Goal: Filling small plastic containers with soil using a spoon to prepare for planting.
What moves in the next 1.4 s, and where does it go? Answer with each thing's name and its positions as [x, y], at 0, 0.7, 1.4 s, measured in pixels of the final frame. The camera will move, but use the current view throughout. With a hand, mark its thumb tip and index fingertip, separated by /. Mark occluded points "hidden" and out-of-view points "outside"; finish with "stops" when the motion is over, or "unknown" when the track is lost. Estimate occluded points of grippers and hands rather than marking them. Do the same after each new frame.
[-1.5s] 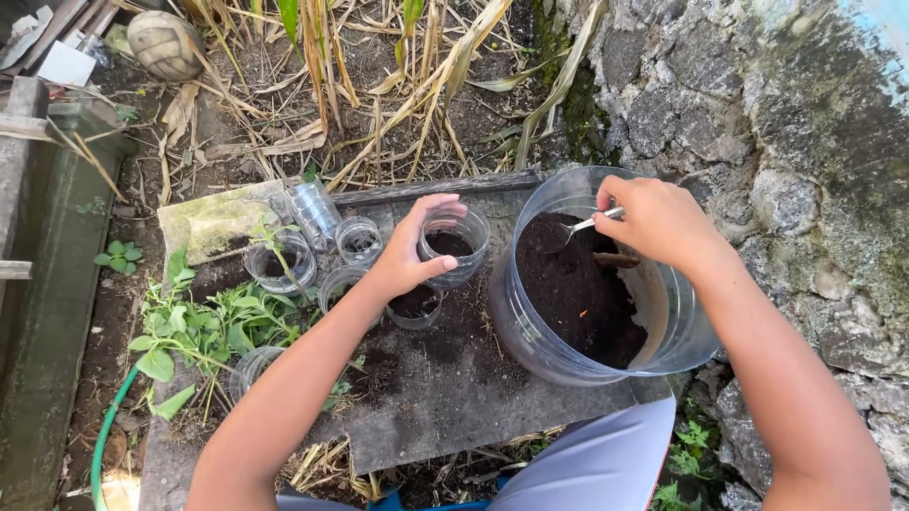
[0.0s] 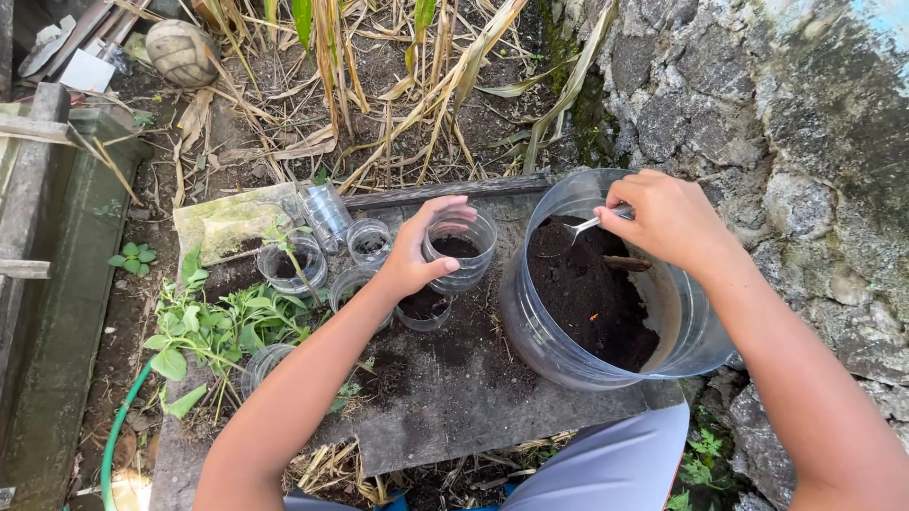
metal spoon: [588, 224] [598, 227] [607, 222]
right hand: [599, 215]/[617, 209] [607, 218]/[624, 214] [620, 211]/[641, 210]

